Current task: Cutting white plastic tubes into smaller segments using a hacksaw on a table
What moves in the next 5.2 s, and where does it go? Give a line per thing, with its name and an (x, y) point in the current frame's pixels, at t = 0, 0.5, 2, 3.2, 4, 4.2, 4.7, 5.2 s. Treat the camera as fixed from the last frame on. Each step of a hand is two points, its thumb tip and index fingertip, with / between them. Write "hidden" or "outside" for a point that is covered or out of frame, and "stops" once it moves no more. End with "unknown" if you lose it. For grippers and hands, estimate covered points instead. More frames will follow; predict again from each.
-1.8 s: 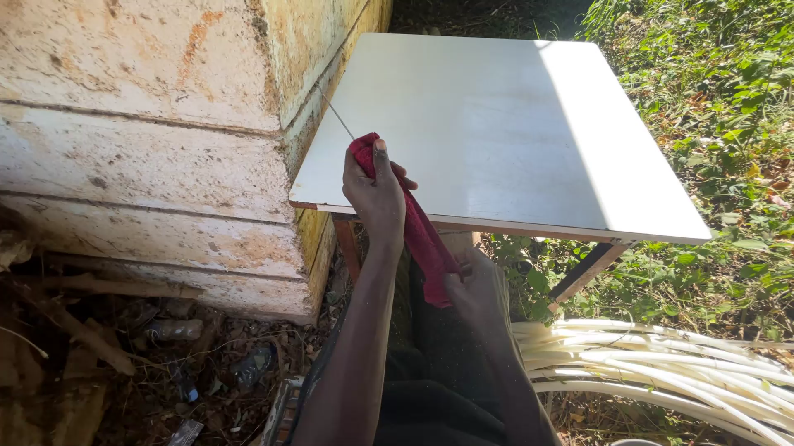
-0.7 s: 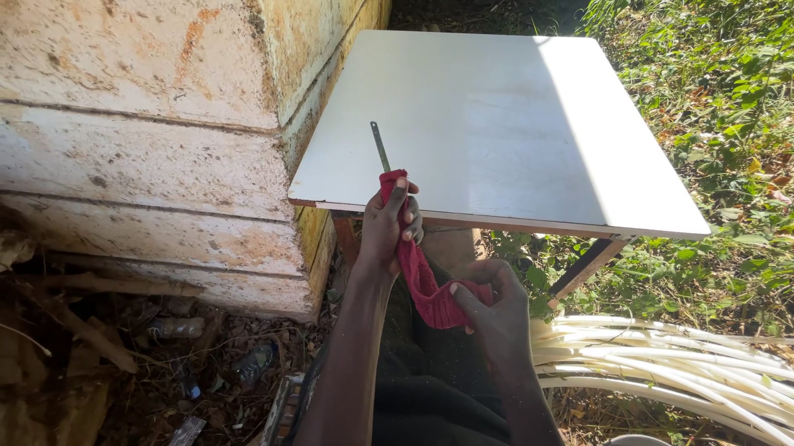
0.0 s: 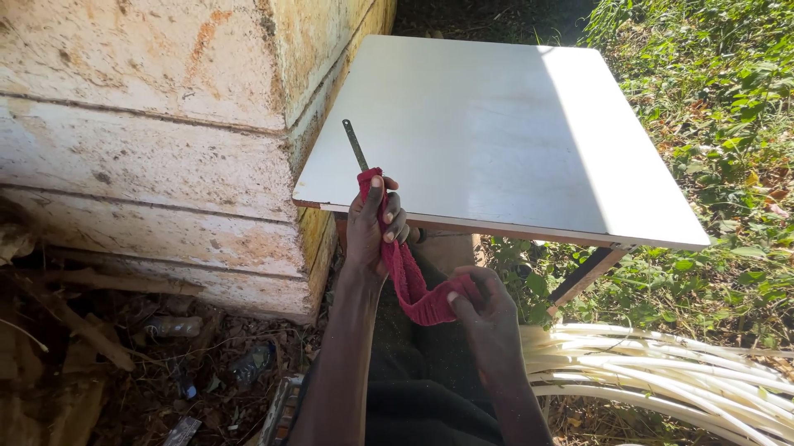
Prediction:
hacksaw blade with red cloth handle: (371, 186) (360, 192) (466, 221) (527, 208) (579, 231) (554, 219) (543, 208) (519, 201)
left hand: (375, 182)/(394, 190) (371, 181)/(382, 193) (472, 223)/(454, 222) (495, 276)/(490, 290) (475, 314)/(482, 295) (478, 295)/(489, 271) (474, 280)/(493, 266) (480, 280)/(461, 222)
right hand: (451, 297)/(453, 276) (420, 293)/(419, 256) (459, 262)/(474, 238) (519, 214)/(495, 217) (574, 236)/(553, 241) (548, 227)/(526, 235) (537, 222)/(509, 235) (498, 224)/(465, 228)

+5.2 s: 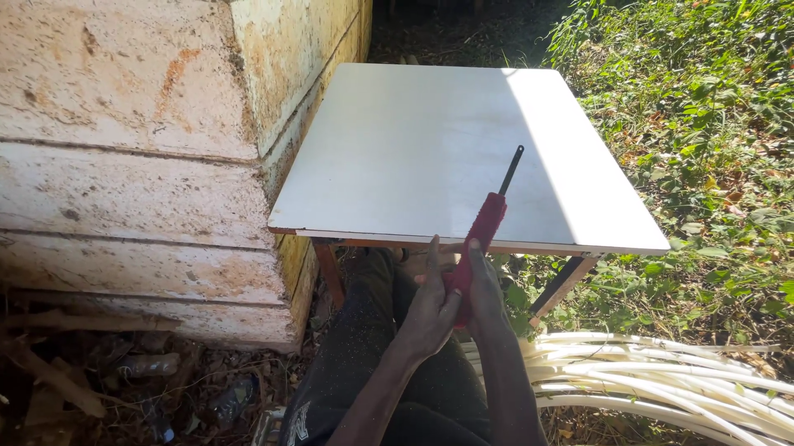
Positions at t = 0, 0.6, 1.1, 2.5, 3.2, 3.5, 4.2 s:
hacksaw blade with red cloth handle: (489, 216) (482, 229) (452, 238) (443, 236) (439, 236) (437, 243) (436, 249)
left hand: (456, 295)/(434, 238) (447, 270)/(429, 230) (461, 219)/(463, 218) (454, 247)/(461, 250) (439, 239)/(428, 226) (433, 239)/(427, 242) (436, 224)/(453, 231)
right hand: (470, 239)/(440, 245) (476, 252)/(454, 263) (449, 262)/(433, 268) (449, 258)/(434, 267) (434, 269)/(441, 247) (435, 268)/(438, 253) (431, 269)/(430, 236)

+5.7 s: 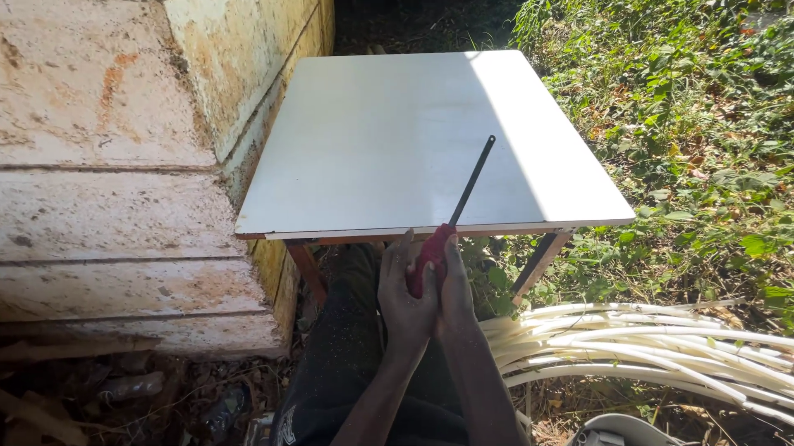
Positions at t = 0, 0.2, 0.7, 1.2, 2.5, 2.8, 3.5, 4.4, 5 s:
hacksaw blade with red cloth handle: (440, 239) (440, 242) (455, 243) (587, 386) (490, 340) (483, 342) (548, 276) (563, 265) (585, 247)
long curved white plastic tube: hidden hidden hidden hidden hidden hidden (590, 272) (605, 239) (631, 202)
left hand: (431, 265)/(414, 229) (439, 269)/(436, 236) (439, 262)/(449, 238) (455, 280)/(454, 262) (341, 268)/(357, 278) (334, 279)/(350, 283) (422, 272)/(428, 266) (442, 312)/(448, 326) (437, 356)/(440, 365)
right hand: (450, 237)/(416, 256) (447, 235)/(424, 258) (444, 240)/(431, 257) (594, 381)/(573, 384) (472, 345)/(472, 348) (477, 331)/(471, 338) (518, 296)/(524, 296) (540, 260)/(536, 260) (553, 248)/(547, 239)

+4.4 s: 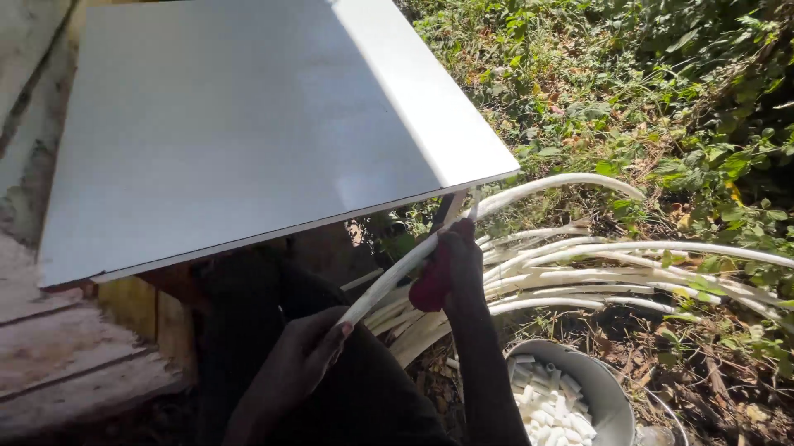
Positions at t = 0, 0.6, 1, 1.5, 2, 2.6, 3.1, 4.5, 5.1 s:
hacksaw blade with red cloth handle: (462, 232) (479, 219) (327, 202) (327, 216) (354, 226) (352, 231) (325, 250) (295, 262) (290, 250)
long curved white plastic tube: (494, 202) (513, 169) (356, 152) (332, 160) (377, 182) (391, 165) (378, 137) (397, 141) (418, 146)
left hand: (351, 320)/(362, 332) (354, 374)/(360, 380) (267, 375)/(272, 366) (177, 382)/(238, 419) (207, 382)/(203, 357) (236, 352)/(228, 333) (265, 266)/(256, 256) (262, 254)/(258, 243) (257, 240)/(257, 217)
right hand: (440, 232)/(436, 231) (449, 226)/(442, 217) (303, 214)/(314, 222) (297, 231)/(298, 230) (326, 228)/(337, 240) (324, 236)/(332, 248) (302, 257)/(311, 261) (293, 277)/(309, 270) (289, 266)/(306, 260)

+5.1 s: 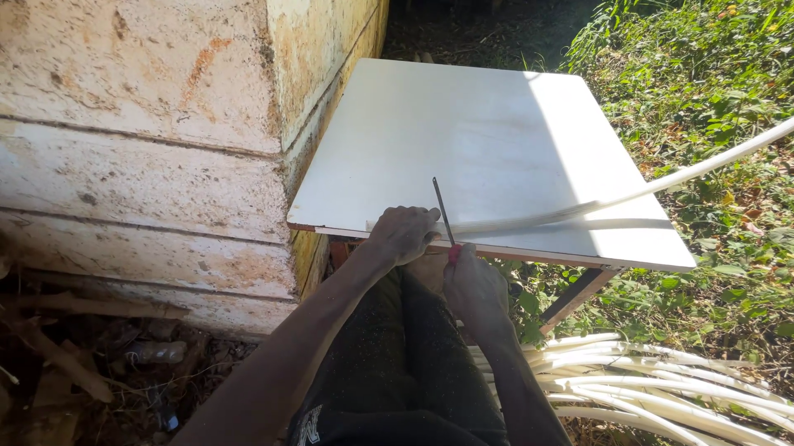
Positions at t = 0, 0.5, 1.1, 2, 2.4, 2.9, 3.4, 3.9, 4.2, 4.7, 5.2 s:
hacksaw blade with red cloth handle: (454, 251) (449, 250) (450, 236) (453, 246) (455, 247) (461, 268) (455, 247) (447, 234) (449, 265) (423, 247) (421, 240)
long curved white plastic tube: (602, 203) (598, 204) (592, 199) (577, 200) (583, 199) (579, 204) (583, 190) (585, 175) (583, 201) (562, 174) (567, 168)
left hand: (433, 235)/(437, 219) (433, 229)/(446, 215) (435, 227)/(446, 216) (437, 226)/(446, 215) (437, 226)/(445, 219) (438, 226)/(443, 222) (439, 226)/(444, 220) (434, 222)/(437, 219) (420, 223)/(424, 214) (406, 221)/(412, 213) (405, 221)/(411, 216)
right hand: (451, 263)/(462, 265) (447, 259)/(459, 260) (448, 252)/(459, 253) (450, 263)/(458, 264) (449, 262)/(459, 265) (460, 277)/(468, 284) (453, 263)/(462, 267) (449, 253)/(458, 256) (447, 278)/(463, 280) (421, 264)/(435, 263) (420, 261)/(432, 256)

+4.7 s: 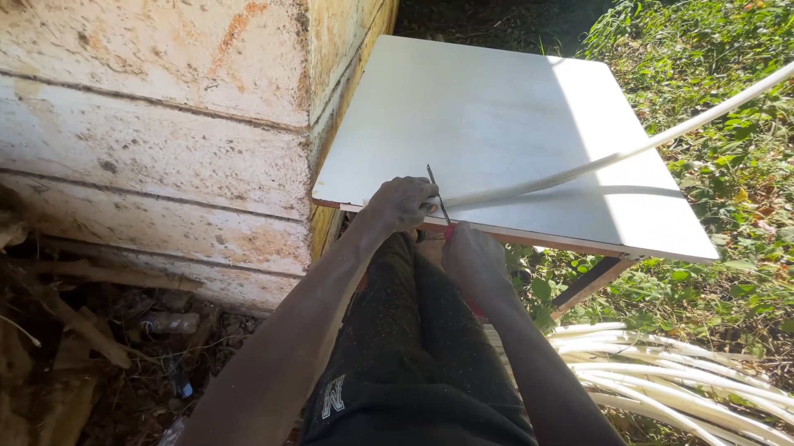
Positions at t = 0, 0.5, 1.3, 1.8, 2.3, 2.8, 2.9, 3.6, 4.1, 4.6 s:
hacksaw blade with red cloth handle: (449, 230) (448, 224) (454, 243) (445, 246) (427, 239) (411, 230) (406, 235) (377, 221) (390, 236) (386, 225)
long curved white plastic tube: (595, 165) (602, 158) (555, 166) (550, 156) (560, 144) (521, 123) (494, 125) (497, 137) (492, 124) (522, 141)
left hand: (432, 204)/(438, 196) (432, 204)/(437, 199) (428, 205)/(432, 188) (417, 207)/(418, 195) (408, 213)/(411, 202) (366, 203)/(369, 194) (363, 203)/(366, 194) (368, 203)/(370, 196) (349, 194)/(349, 187) (363, 200)/(358, 195)
right hand: (446, 247)/(460, 247) (446, 244)/(457, 240) (450, 258)/(466, 257) (446, 264)/(458, 263) (430, 254)/(442, 246) (411, 247)/(422, 246) (411, 244)/(421, 247) (385, 232)/(399, 232) (388, 249)/(399, 244) (391, 240)/(399, 235)

